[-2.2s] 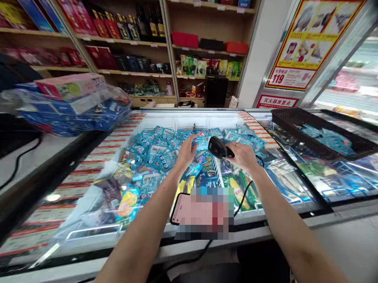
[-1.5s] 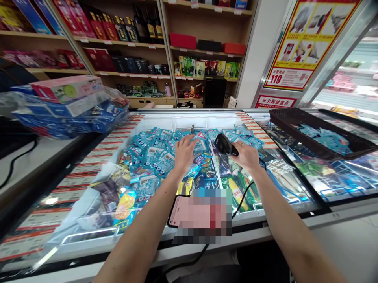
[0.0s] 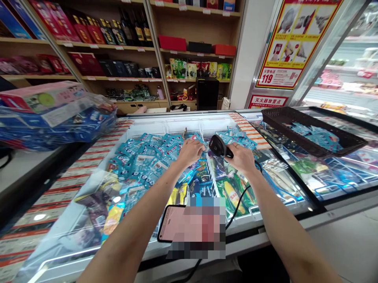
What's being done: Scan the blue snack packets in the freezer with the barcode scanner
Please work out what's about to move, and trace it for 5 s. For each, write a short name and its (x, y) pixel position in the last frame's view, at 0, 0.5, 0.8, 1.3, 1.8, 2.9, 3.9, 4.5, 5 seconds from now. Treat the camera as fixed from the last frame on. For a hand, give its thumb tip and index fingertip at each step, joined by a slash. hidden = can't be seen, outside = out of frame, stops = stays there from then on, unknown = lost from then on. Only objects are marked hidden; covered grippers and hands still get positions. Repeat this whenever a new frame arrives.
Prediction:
black barcode scanner: (219, 146) (219, 147) (215, 151) (211, 154) (211, 154) (222, 145) (231, 142) (239, 138) (245, 135)
blue snack packet: (199, 145) (198, 143) (190, 144) stops
left hand: (202, 149)/(205, 150) (197, 145)/(193, 134) (188, 146)/(183, 140) (188, 146)/(185, 140) (188, 146)/(184, 140) (199, 154)/(201, 152) (196, 149)/(200, 149) (230, 158)/(228, 143) (234, 157)/(232, 143)
right hand: (226, 155)/(226, 148) (226, 155)/(227, 148) (223, 158)/(222, 150) (220, 161)/(219, 154) (220, 161)/(219, 153) (228, 154)/(230, 147) (237, 151)/(238, 143) (244, 147)/(247, 141) (247, 145)/(252, 140)

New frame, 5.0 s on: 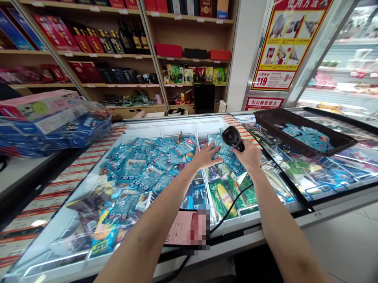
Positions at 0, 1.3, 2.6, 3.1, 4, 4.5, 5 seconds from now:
black barcode scanner: (233, 138) (223, 145) (214, 149) (211, 153) stops
blue snack packet: hidden (195, 147) (188, 139) (189, 143) (191, 146) stops
left hand: (223, 160)/(221, 146) (198, 152)/(193, 146) (191, 144)/(186, 139) (192, 147)/(185, 140) (193, 147)/(189, 141) stops
right hand: (235, 147)/(240, 143) (228, 154)/(231, 148) (221, 157)/(221, 150) (218, 161)/(218, 152) stops

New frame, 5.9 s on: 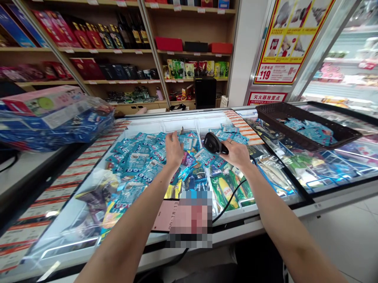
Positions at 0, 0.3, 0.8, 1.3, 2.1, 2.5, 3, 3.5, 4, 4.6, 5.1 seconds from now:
black barcode scanner: (214, 144) (215, 143) (216, 143) (220, 145) (218, 150) (217, 151) (217, 149) (217, 149) (220, 148) (224, 143) (225, 143)
blue snack packet: hidden hidden (198, 148) (188, 141) (200, 144) (198, 145) (199, 145) (198, 145) (195, 144) (198, 145) (198, 145)
left hand: (182, 143)/(178, 132) (200, 152)/(204, 146) (204, 152)/(199, 143) (193, 145)/(189, 139) (194, 144)/(191, 143) (194, 144)/(191, 144) (194, 144)/(191, 144) (194, 144)/(191, 145) (190, 146)/(183, 136) (210, 154)/(207, 151) (225, 161)/(218, 154)
right hand: (222, 152)/(221, 144) (222, 152)/(222, 144) (222, 151)/(222, 143) (227, 153)/(227, 145) (228, 157)/(226, 149) (227, 158)/(225, 150) (226, 156)/(225, 149) (226, 157)/(225, 149) (228, 155)/(227, 147) (231, 152)/(232, 145) (232, 151)/(234, 145)

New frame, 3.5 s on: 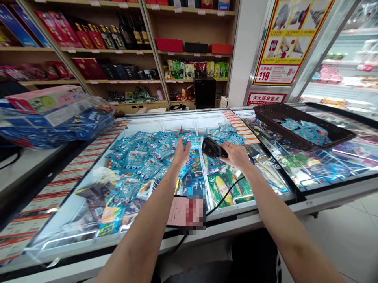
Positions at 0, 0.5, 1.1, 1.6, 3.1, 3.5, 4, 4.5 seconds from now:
black barcode scanner: (213, 148) (215, 147) (220, 142) (221, 142) (216, 146) (214, 147) (211, 149) (209, 149)
blue snack packet: hidden hidden hidden (215, 159) (186, 152) (185, 150) (189, 145) (188, 145)
left hand: (190, 143)/(188, 144) (187, 145)/(180, 135) (206, 152)/(203, 150) (220, 159)/(213, 152) (182, 143)/(179, 139) (181, 145)/(179, 144) stops
right hand: (221, 155)/(220, 148) (223, 154)/(222, 146) (226, 150)/(227, 144) (227, 150)/(229, 144) (223, 153)/(222, 145) (222, 155)/(222, 147) (219, 157)/(219, 149) (217, 158)/(216, 150)

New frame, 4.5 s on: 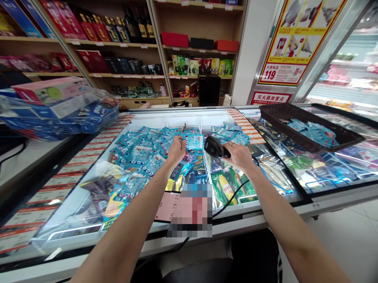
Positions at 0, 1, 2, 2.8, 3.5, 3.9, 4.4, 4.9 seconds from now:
black barcode scanner: (215, 147) (233, 137) (234, 140) (233, 142) (228, 146) (227, 146) (226, 147) (233, 140)
blue snack packet: hidden hidden (225, 152) (210, 143) (206, 140) stops
left hand: (185, 141)/(184, 139) (184, 139)/(180, 133) (218, 152)/(224, 149) (212, 146)/(206, 135) unknown
right hand: (224, 156)/(223, 148) (237, 146)/(241, 140) (240, 148)/(243, 142) (239, 150)/(241, 144) (236, 154)/(235, 146) (235, 154)/(235, 146) (234, 155)/(234, 147) (238, 150)/(240, 142)

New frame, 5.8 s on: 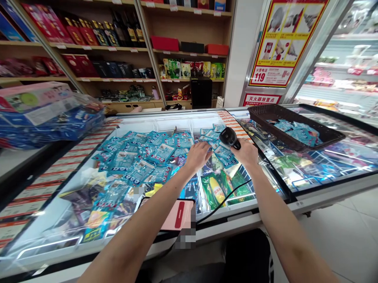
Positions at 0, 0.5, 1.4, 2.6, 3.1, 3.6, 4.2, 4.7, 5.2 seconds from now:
black barcode scanner: (229, 138) (230, 138) (227, 140) (213, 151) (213, 151) (217, 147) (224, 141) (224, 141) (217, 148)
blue snack packet: hidden (220, 157) (201, 149) (194, 145) (194, 146) (195, 145) (182, 145) hidden hidden
left hand: (213, 152)/(213, 148) (226, 164)/(225, 151) (195, 154)/(201, 152) (191, 151)/(190, 140) (191, 150)/(190, 140) (189, 150)/(189, 138) (188, 145)/(187, 141) (211, 156)/(203, 149) unknown
right hand: (231, 146)/(237, 142) (233, 146)/(237, 143) (231, 149)/(235, 145) (221, 158)/(221, 150) (221, 159)/(220, 150) (223, 155)/(224, 147) (229, 150)/(233, 145) (229, 150)/(232, 145) (224, 156)/(225, 148)

